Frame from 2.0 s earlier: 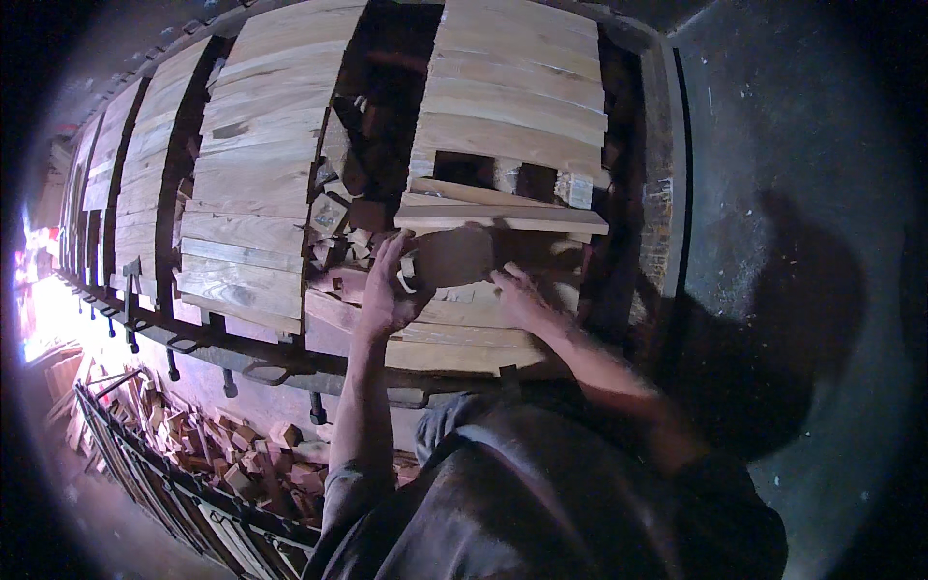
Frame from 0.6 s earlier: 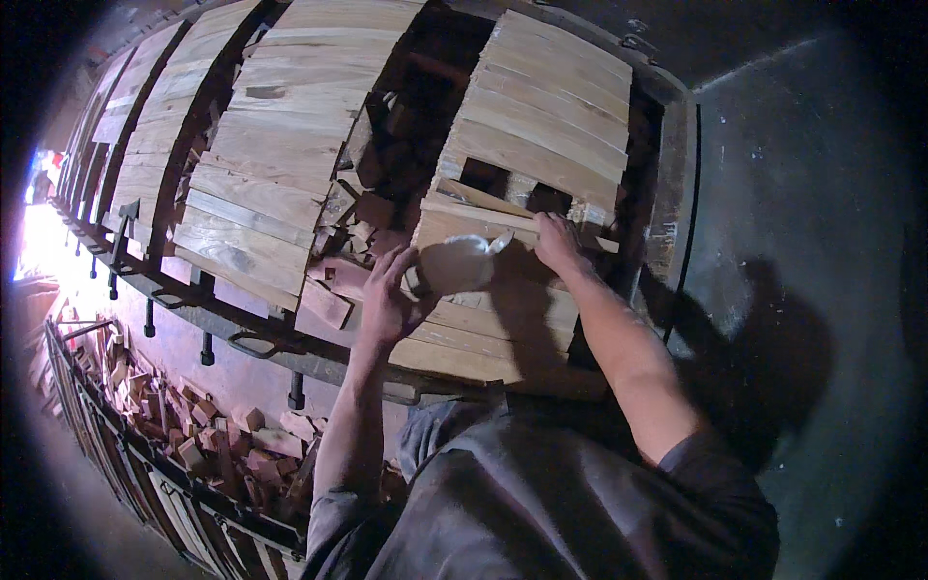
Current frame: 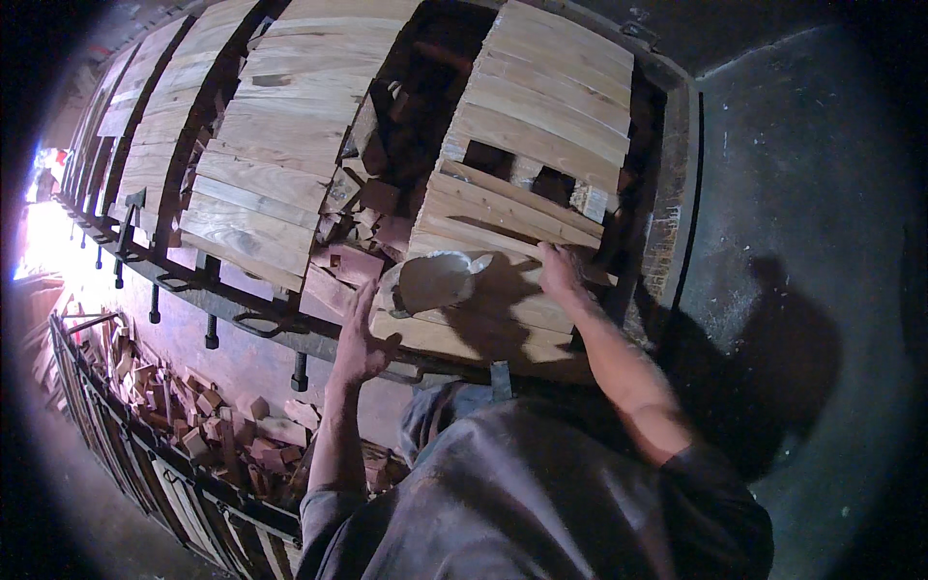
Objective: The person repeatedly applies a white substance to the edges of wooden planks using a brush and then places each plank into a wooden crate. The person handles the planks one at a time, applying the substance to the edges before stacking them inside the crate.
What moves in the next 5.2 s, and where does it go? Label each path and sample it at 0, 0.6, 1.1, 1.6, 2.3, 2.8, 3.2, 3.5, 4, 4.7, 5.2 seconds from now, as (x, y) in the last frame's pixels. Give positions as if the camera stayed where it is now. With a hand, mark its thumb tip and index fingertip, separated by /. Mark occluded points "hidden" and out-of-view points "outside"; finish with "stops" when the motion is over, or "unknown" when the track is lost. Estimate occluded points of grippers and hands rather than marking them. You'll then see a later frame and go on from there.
glue-coated brush: (480, 262) (470, 269) (494, 266) (512, 253) (479, 225) (547, 249) (599, 275) (612, 278) (637, 284) (540, 246) (448, 217)
left hand: (393, 333)/(372, 287) (381, 341)/(359, 323) (386, 339)/(366, 323) (381, 339)/(365, 325) (381, 340)/(367, 324) (374, 335)/(360, 323) (370, 336)/(358, 323) (361, 335)/(353, 324) (358, 337)/(352, 325) (367, 338)/(359, 326) (374, 341)/(364, 326)
right hand: (537, 268)/(541, 239) (471, 275)/(474, 269) (503, 265)/(501, 268) (540, 256)/(534, 260) (498, 222)/(501, 220) (565, 253)/(565, 248) (610, 274)/(610, 270) (627, 282)/(628, 280) (648, 296)/(650, 285) (543, 255)/(542, 243) (460, 222)/(450, 206)

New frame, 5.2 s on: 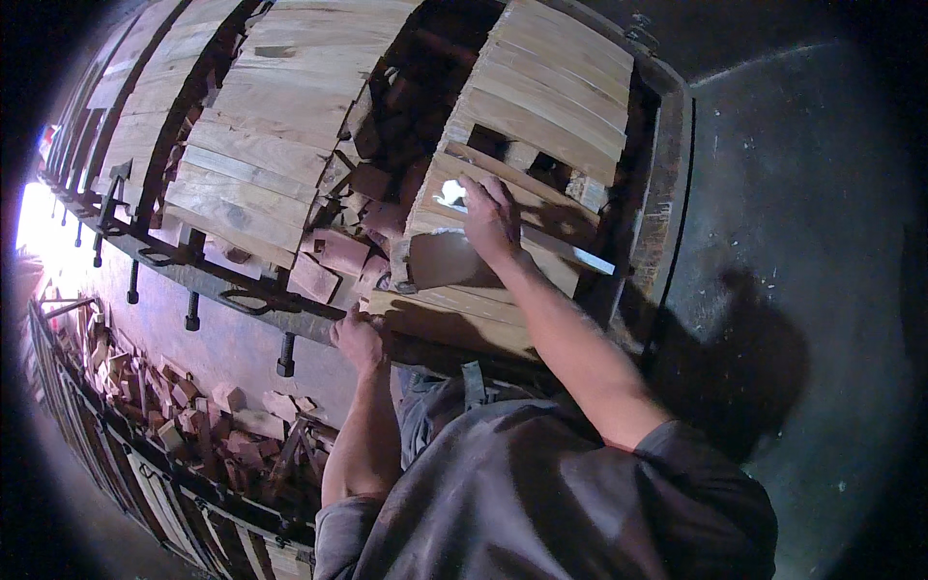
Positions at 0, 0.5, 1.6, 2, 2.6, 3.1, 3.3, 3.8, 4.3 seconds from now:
glue-coated brush: (460, 193) (464, 198) (603, 259) (464, 192) (474, 285) stops
long pale wooden plank: (528, 233) (528, 233) (528, 233) (528, 233) (528, 233) (502, 236) (519, 239) (536, 179) (529, 171)
left hand: (369, 320)/(359, 305) (374, 320)/(360, 303) (364, 315)/(352, 304) (372, 320)/(357, 304) (357, 314)/(344, 300) (380, 210)/(379, 190) (413, 195)/(411, 183) (438, 148)/(427, 133) (456, 126)/(436, 118)
right hand: (472, 198)/(464, 181) (480, 204)/(480, 186) (613, 270)/(616, 257) (480, 200)/(484, 183) (497, 289)/(498, 263) (587, 285)/(601, 274) (586, 283)/(596, 273) (604, 232)/(608, 233) (591, 223)/(603, 216)

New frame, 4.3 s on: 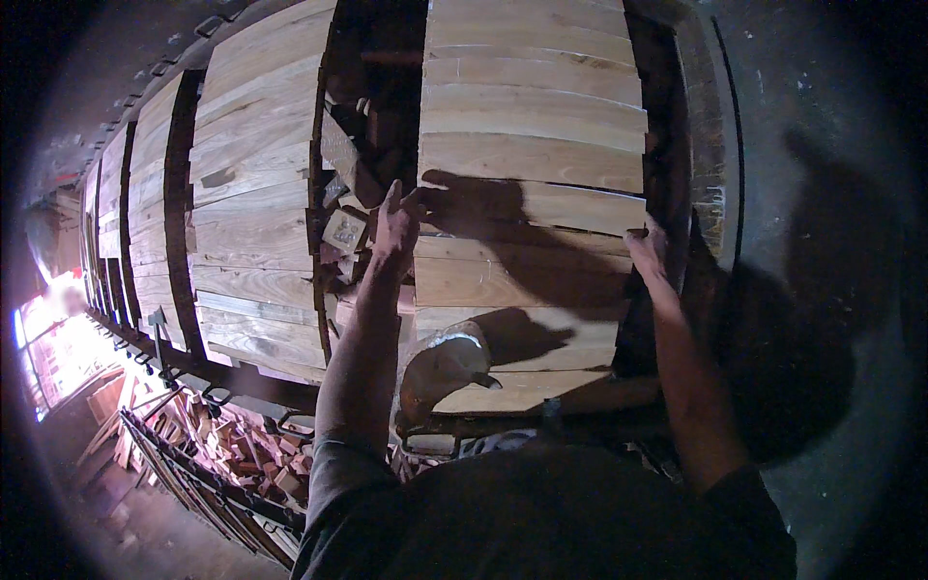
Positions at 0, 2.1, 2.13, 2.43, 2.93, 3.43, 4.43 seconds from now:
glue-coated brush: (487, 381) (487, 381) (487, 381) (484, 377) (480, 371) (512, 352) (456, 302)
narrow wooden plank: (522, 241) (517, 314) (524, 329) stops
left hand: (417, 203)/(401, 185) (368, 384)/(355, 367) (373, 391)/(359, 375) (413, 401)/(398, 385) (421, 407)/(406, 390) stops
right hand: (628, 230)/(641, 214) (606, 320)/(605, 301) (595, 328)/(593, 309) (508, 376)/(498, 362) (483, 371)/(474, 364) (524, 342)/(518, 342) (470, 295)/(474, 286)

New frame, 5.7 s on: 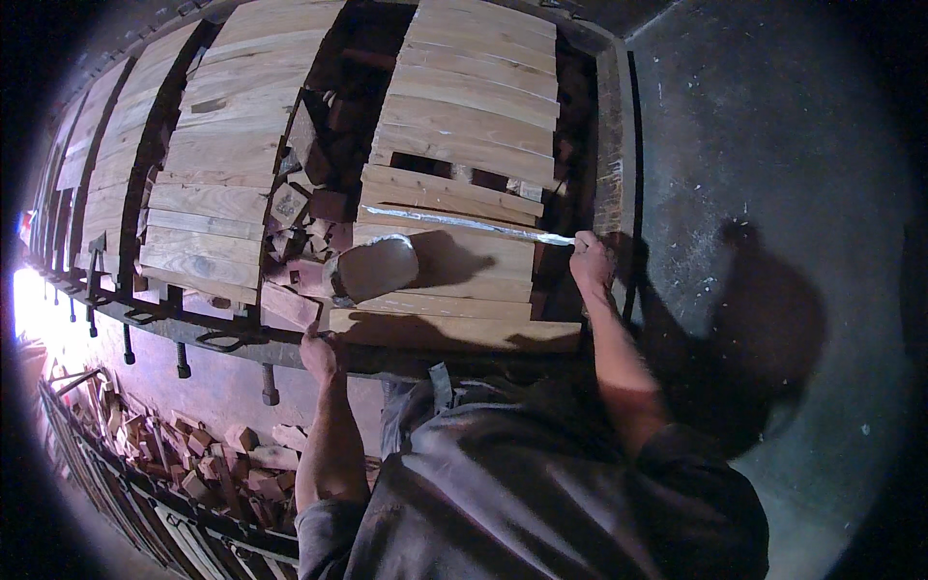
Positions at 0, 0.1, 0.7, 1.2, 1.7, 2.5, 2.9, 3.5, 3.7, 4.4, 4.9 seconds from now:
glue-coated brush: (561, 239) (563, 238) (474, 219) (387, 202) (406, 202) (572, 240) (525, 231) (383, 202) (450, 220) (550, 247) hidden
left hand: (328, 337)/(316, 324) (327, 338)/(316, 325) (325, 336)/(323, 323) (332, 335)/(325, 321) (328, 336)/(322, 320) (322, 335)/(315, 320) (328, 338)/(315, 320) (330, 339)/(320, 327) (329, 341)/(319, 328) (315, 340)/(304, 326) (307, 326)/(296, 319)
right hand: (578, 241)/(578, 236) (579, 239)/(579, 233) (480, 215)/(481, 210) (387, 190)/(390, 187) (418, 196)/(423, 196) (593, 243)/(592, 238) (541, 232)/(540, 229) (400, 198)/(402, 197) (463, 219)/(462, 213) (570, 256)/(566, 253) (484, 263)/(482, 252)

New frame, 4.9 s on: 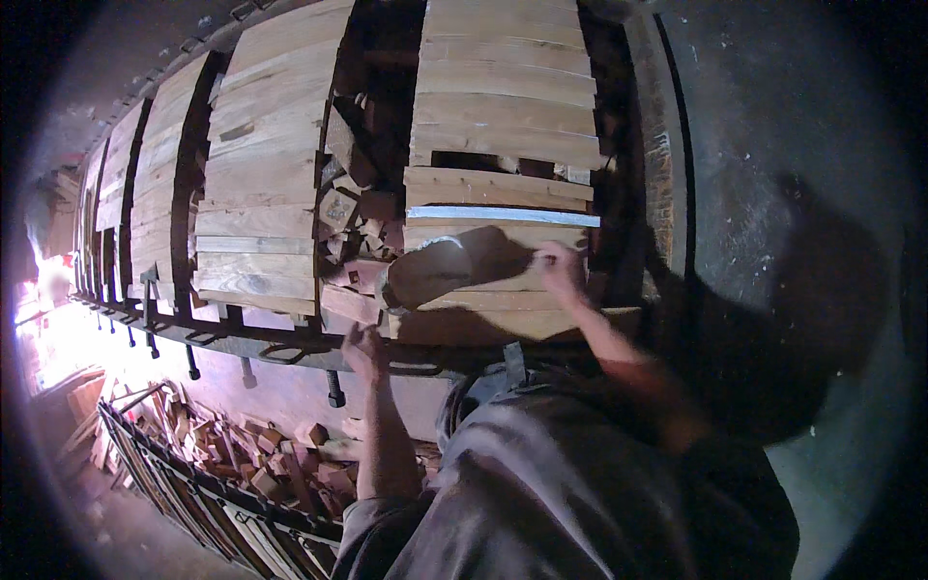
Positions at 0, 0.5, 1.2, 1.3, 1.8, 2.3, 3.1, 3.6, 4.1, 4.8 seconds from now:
narrow wooden plank: (503, 215) (510, 223) (501, 158) stops
narrow wooden plank: (500, 180) (500, 180) (500, 180) (500, 180) (500, 180) (500, 180) (503, 186) (502, 211) stops
left hand: (369, 329)/(358, 322) (381, 212)/(386, 201) (398, 158)/(395, 150) (408, 156)/(400, 145) (413, 153)/(396, 148) (407, 152)/(394, 153) (394, 163)/(387, 167) (383, 198)/(389, 192) (344, 307)/(343, 297) (402, 335)/(391, 319)
right hand: (541, 255)/(538, 243) (601, 243)/(611, 229) (596, 200)/(600, 201) (603, 196)/(607, 200) (591, 194)/(594, 196) (588, 205)/(595, 195) (599, 206)/(600, 207) (597, 236)/(602, 225) (592, 238)/(592, 217) (478, 280)/(468, 262)

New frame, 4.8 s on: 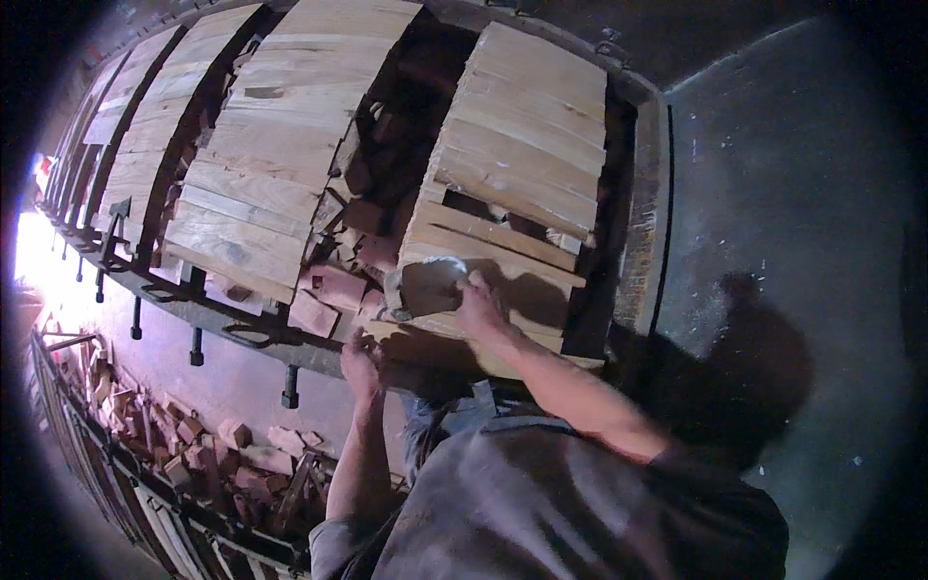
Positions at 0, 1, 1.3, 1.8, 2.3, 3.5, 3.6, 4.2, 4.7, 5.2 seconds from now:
glue-coated brush: (461, 286) (447, 285) (459, 284) (480, 283) (490, 255) (540, 263) (552, 268) (596, 287) (568, 273) (472, 230)
right hand: (465, 307)/(457, 289) (458, 296)/(451, 284) (464, 293)/(464, 287) (483, 277)/(482, 283) (518, 252)/(522, 258) (553, 264)/(558, 260) (563, 270)/(568, 268) (610, 288)/(618, 284) (576, 281)/(583, 268) (479, 234)/(483, 222)

